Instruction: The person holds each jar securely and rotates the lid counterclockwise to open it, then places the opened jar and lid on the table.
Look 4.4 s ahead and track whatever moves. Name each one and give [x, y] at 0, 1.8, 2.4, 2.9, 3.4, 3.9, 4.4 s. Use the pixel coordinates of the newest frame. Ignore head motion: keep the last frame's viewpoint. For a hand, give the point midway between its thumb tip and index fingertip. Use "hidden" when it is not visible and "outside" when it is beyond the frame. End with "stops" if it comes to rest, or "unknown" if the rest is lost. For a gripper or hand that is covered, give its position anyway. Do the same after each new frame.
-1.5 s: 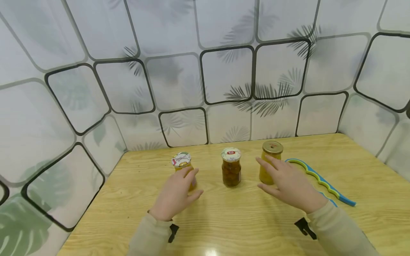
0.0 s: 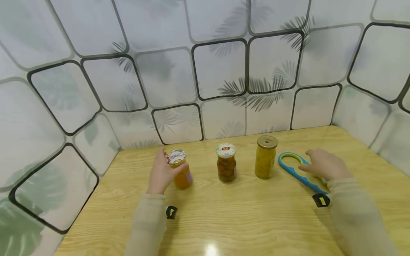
glass jar of orange fruit: [181, 174] [180, 173] [180, 173] [180, 173] [181, 174] [184, 172] [194, 175]
white lid with colorful fruit print: [176, 156] [175, 156] [175, 156] [175, 157] [176, 158] [178, 155] [190, 155]
blue and green jar opener: [303, 171] hidden [298, 156] [301, 145] [296, 137] [280, 134] [247, 141]
left hand: [176, 156] [179, 161] [180, 162] [182, 162] [185, 165] [188, 162] [200, 162]

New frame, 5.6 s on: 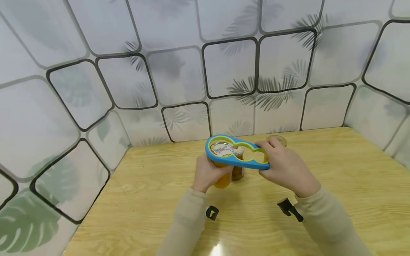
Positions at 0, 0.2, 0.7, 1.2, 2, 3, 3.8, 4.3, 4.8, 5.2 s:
white lid with colorful fruit print: [222, 149] [221, 149] [222, 151] [222, 150] [222, 151] [221, 155] [221, 159] [222, 152] [221, 147] [226, 139]
blue and green jar opener: [241, 153] [239, 155] [241, 156] [241, 155] [241, 157] [242, 158] [242, 162] [243, 158] [242, 156] [245, 149]
left hand: [228, 156] [228, 156] [229, 156] [229, 156] [229, 158] [229, 162] [230, 166] [230, 167] [229, 169] [222, 167]

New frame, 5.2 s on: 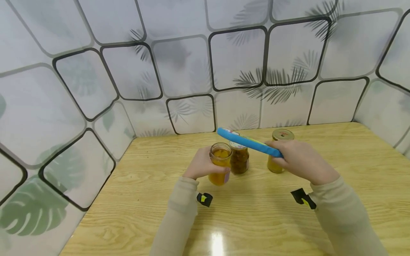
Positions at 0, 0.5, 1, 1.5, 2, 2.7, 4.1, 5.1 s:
glass jar of orange fruit: [220, 166] [199, 157] stops
white lid with colorful fruit print: [232, 133] [239, 130] [238, 132] [235, 129] [221, 139] [202, 154] [200, 182] [200, 182]
blue and green jar opener: [252, 144] [256, 140] [256, 142] [252, 141] [244, 142] [220, 173] [214, 198] [223, 172]
left hand: [227, 161] [203, 149] [200, 152] [200, 151] [197, 149] [186, 165] [183, 170] [182, 171]
right hand: [267, 150] [271, 148] [270, 151] [264, 150] [260, 160] [222, 182] [214, 205] [225, 178]

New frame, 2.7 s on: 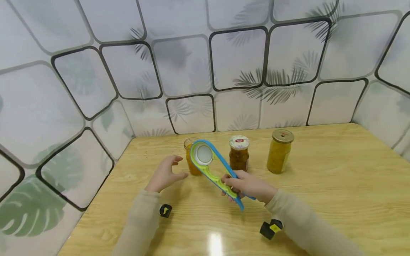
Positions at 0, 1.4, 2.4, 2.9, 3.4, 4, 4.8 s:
white lid with colorful fruit print: [203, 154] [200, 182] stops
blue and green jar opener: [220, 173] [214, 198] [223, 172] [251, 141] [266, 129] [264, 125] [264, 122]
left hand: [185, 165] [182, 170] [182, 171] [183, 172] [185, 172] [219, 161] [241, 150]
right hand: [222, 182] [214, 205] [225, 179] [252, 146] [265, 139] stops

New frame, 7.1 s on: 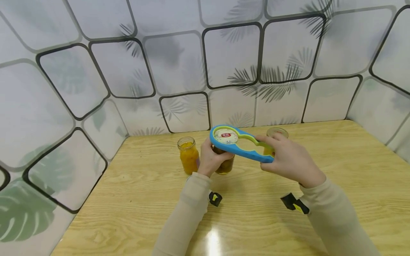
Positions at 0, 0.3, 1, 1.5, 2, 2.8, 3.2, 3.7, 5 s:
glass jar of dark red fruit: [224, 159] [223, 159] [225, 160] [225, 161] [228, 166] [229, 160] [229, 160] [231, 158] [234, 156]
white lid with red logo: [226, 136] [225, 137] [226, 138] [226, 139] [229, 144] hidden hidden [242, 122] [246, 119]
blue and green jar opener: [245, 144] [245, 145] [246, 146] [247, 147] [251, 150] [256, 139] [255, 139] [260, 134] [263, 133]
left hand: [230, 142] [229, 143] [231, 143] [231, 145] [235, 152] [236, 152] [236, 152] [236, 155] [237, 151]
right hand: [259, 150] [259, 151] [260, 150] [260, 151] [262, 155] [271, 156] [271, 155] [272, 142] [274, 141]

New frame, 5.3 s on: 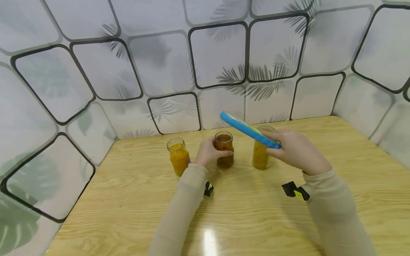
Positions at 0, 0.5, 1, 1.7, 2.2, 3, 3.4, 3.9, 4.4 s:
white lid with red logo: [234, 119] [234, 117] [238, 111] [224, 165] [222, 175] [231, 183] stops
blue and green jar opener: [252, 131] [251, 131] [251, 130] [243, 179] [243, 188] [242, 190] [241, 190] [237, 173] [263, 126]
left hand: [228, 147] [228, 147] [216, 148] [201, 171] [198, 170] [199, 173] [199, 174] [203, 171] [204, 171]
right hand: [263, 139] [263, 139] [258, 152] [246, 188] [247, 194] [247, 195] [245, 197] [242, 181] [268, 143]

